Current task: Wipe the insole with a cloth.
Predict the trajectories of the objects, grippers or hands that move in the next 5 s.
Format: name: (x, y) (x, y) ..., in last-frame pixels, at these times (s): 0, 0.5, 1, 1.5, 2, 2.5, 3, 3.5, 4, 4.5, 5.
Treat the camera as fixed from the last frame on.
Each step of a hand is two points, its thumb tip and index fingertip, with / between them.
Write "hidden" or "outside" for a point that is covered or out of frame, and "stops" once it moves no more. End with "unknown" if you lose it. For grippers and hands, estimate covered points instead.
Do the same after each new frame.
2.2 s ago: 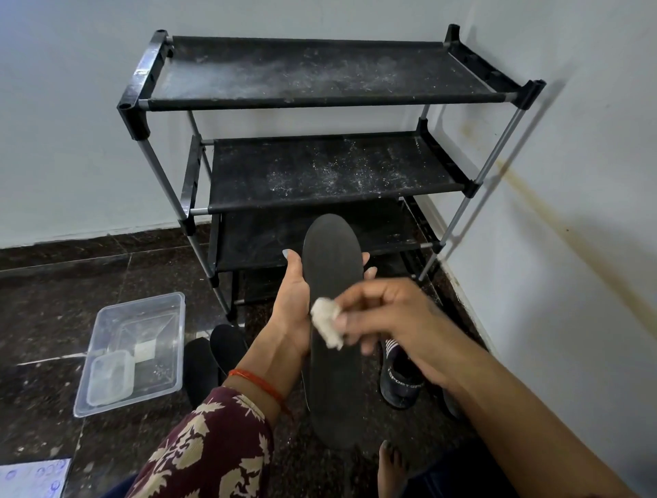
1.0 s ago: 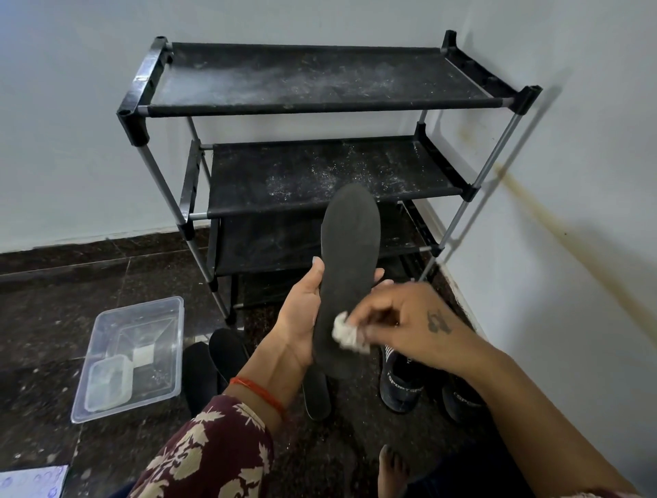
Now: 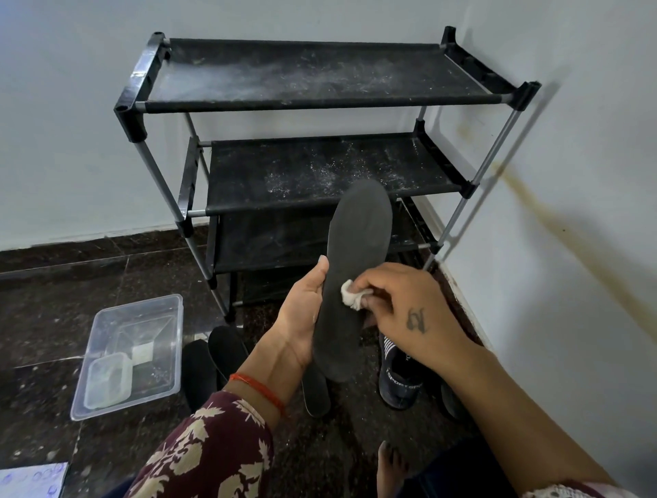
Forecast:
dark grey insole: (351, 277) (345, 278) (343, 281) (337, 283) (331, 283) (314, 299) (339, 305) (353, 334) (345, 348) (332, 349) (332, 349)
small white cloth: (354, 295) (358, 311) (338, 367) (321, 359) (387, 300) (348, 340) (367, 296) (367, 340) (358, 357) (360, 338) (241, 314)
left hand: (331, 258)/(379, 270) (326, 259)/(372, 271) (323, 255)/(372, 269) (315, 258)/(363, 269) (308, 256)/(358, 264) (300, 265)/(349, 278) (330, 277)/(355, 282) (338, 335)/(345, 328) (339, 354)/(338, 348) (344, 338)/(339, 332) (245, 299)/(245, 299)
right hand: (363, 297)/(351, 289) (378, 306)/(353, 314) (353, 345)/(325, 363) (331, 348)/(306, 356) (387, 300)/(379, 292) (349, 331)/(343, 331) (371, 291)/(367, 288) (374, 343)/(361, 350) (359, 355)/(357, 353) (359, 341)/(356, 335) (252, 305)/(245, 299)

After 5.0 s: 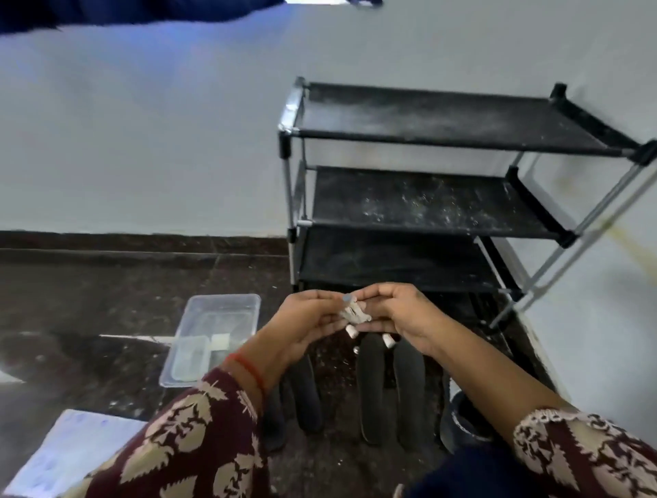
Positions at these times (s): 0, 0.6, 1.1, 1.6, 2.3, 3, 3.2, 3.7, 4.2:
small white cloth: (354, 310) (208, 323) (182, 328) (165, 327) (188, 360) (191, 359) (191, 354) (193, 359) (193, 359)
left hand: (351, 300)/(351, 301) (188, 315)/(200, 317) (181, 324)/(177, 320) (147, 335)/(138, 328) (184, 370)/(175, 360) (171, 370)/(181, 361) (178, 361)/(174, 351) (238, 359)/(228, 346) (250, 401)/(246, 401)
right hand: (357, 307)/(350, 300) (226, 315)/(220, 308) (188, 334)/(184, 308) (165, 297)/(167, 312) (186, 353)/(187, 351) (191, 341)/(187, 343) (194, 337)/(189, 332) (284, 329)/(285, 330) (309, 378)/(316, 376)

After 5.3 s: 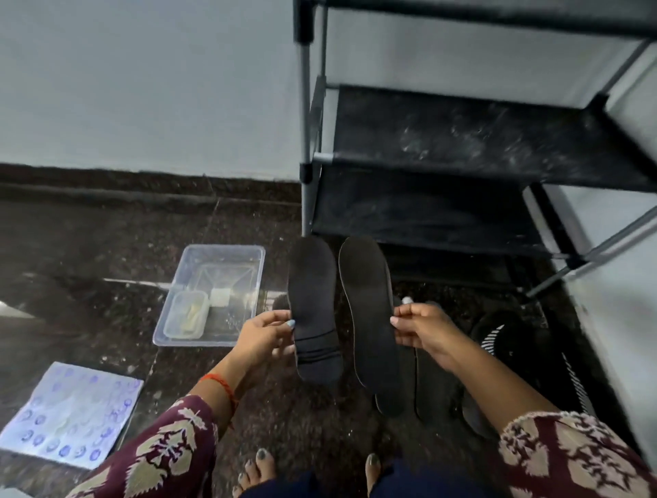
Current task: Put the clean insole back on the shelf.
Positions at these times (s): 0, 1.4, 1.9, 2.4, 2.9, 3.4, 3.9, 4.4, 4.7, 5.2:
dark grey insole: (433, 378) (433, 378) (433, 378) (433, 378) (433, 378) (433, 378) (427, 360) (435, 353) (473, 344) (593, 235)
dark grey insole: (400, 388) (400, 388) (400, 388) (400, 388) (400, 388) (400, 388) (389, 351) (396, 344) (425, 321) (482, 215)
black creased insole: (314, 310) (390, 129) (377, 130) (382, 128) (375, 122) stops
black insole: (370, 313) (457, 124) (432, 134) (428, 127) stops
left hand: (293, 324)/(299, 318) (381, 111)/(393, 102) (364, 124)/(374, 121) (393, 103)/(383, 103) (406, 232)/(395, 226) (383, 339)/(373, 342) (377, 366)/(375, 369) (379, 357)/(382, 351) (410, 335)/(409, 328) (466, 234)/(467, 226)
right hand: (389, 319)/(389, 315) (487, 123)/(485, 115) (458, 138)/(456, 131) (498, 111)/(494, 126) (498, 249)/(487, 264) (450, 345)/(454, 345) (439, 371)/(445, 368) (446, 367)/(447, 363) (487, 359)/(484, 352) (613, 257)/(614, 244)

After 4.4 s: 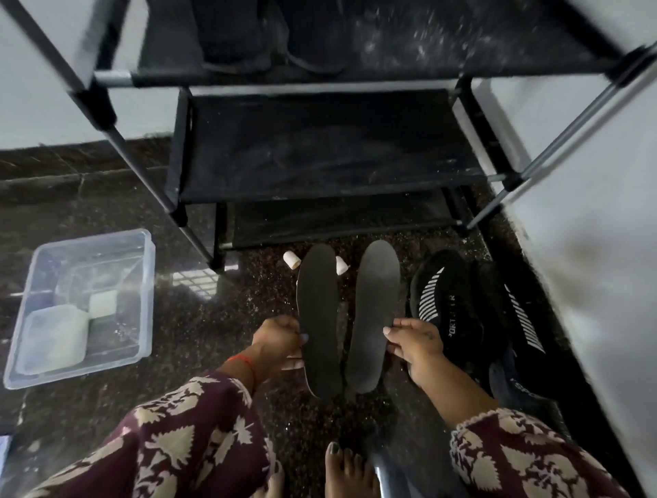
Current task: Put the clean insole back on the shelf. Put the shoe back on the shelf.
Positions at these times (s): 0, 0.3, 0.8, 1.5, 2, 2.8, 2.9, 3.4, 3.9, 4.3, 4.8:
dark grey insole: (372, 316) (406, 310) (552, 133) (469, 1) (461, 12) stops
dark grey insole: (320, 320) (335, 298) (367, 133) outside (395, 4) (392, 11) stops
black sports shoe: (447, 313) (447, 313) (447, 313) (447, 313) (447, 313) (447, 313) (447, 313) (444, 320) (452, 328) (504, 288) hidden
black sports shoe: (510, 334) (510, 334) (510, 334) (510, 334) (510, 334) (510, 334) (510, 334) (506, 338) (522, 352) (640, 324) hidden
left hand: (303, 339)/(304, 332) (318, 319)/(314, 311) (338, 173)/(340, 158) (381, 14)/(388, 1) outside/(366, 6) (494, 312)/(461, 285) (482, 326)/(454, 288) (449, 351)/(443, 302) (457, 330)/(470, 310) (489, 286)/(508, 244) unknown
right hand: (383, 332)/(386, 324) (420, 324)/(417, 314) (559, 172)/(560, 150) (493, 13)/outside outside/(508, 2) (610, 305)/(588, 322) (574, 337)/(570, 339) (535, 378)/(538, 364) (582, 381)/(577, 376) outside unknown

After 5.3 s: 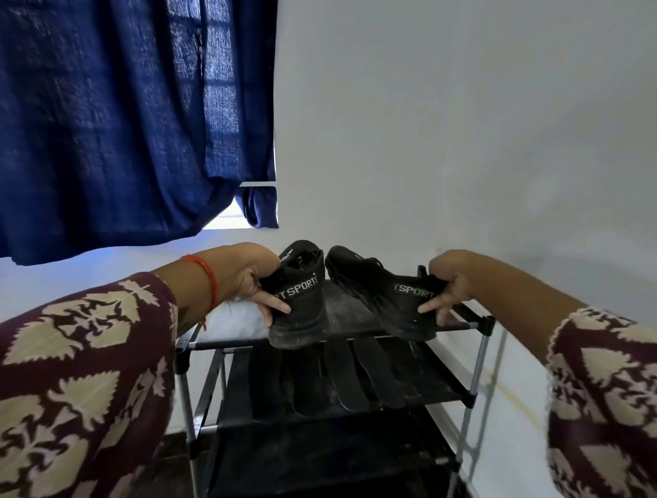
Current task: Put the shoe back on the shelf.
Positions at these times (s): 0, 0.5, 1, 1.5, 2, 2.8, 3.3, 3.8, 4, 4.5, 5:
black sports shoe: (388, 294) (368, 297) (367, 297) (350, 299) (347, 298) (351, 297) hidden hidden hidden hidden hidden
left hand: (281, 280)/(289, 292) (282, 295)/(289, 304) (305, 316)/(276, 284) (311, 312)/(282, 280) (312, 313)/(281, 281) outside/(264, 456) outside outside outside outside outside
right hand: (429, 286)/(437, 303) (397, 275)/(401, 276) (372, 316)/(401, 276) (343, 315)/(372, 277) (337, 319)/(366, 280) (345, 477)/(370, 440) outside outside outside outside outside

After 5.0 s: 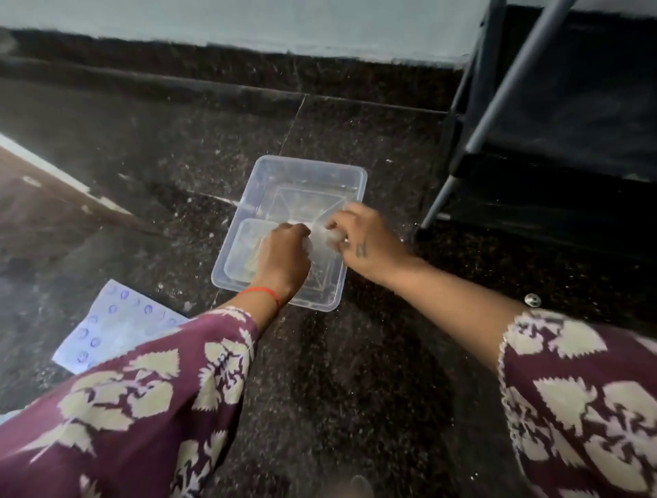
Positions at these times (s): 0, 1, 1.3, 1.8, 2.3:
small white cap: (335, 236) (332, 252) (332, 252) (332, 252) hidden
small shiny metal piece: (532, 301) (532, 301) (532, 301) (484, 295) hidden
left hand: (298, 243)/(305, 233) (420, 266)/(407, 223) (427, 329)/(426, 290) (409, 323)/(410, 288) (317, 278)/(312, 252)
right hand: (335, 238)/(330, 229) (441, 266)/(445, 238) (519, 310)/(522, 283) (476, 299)/(476, 288) (323, 263)/(321, 259)

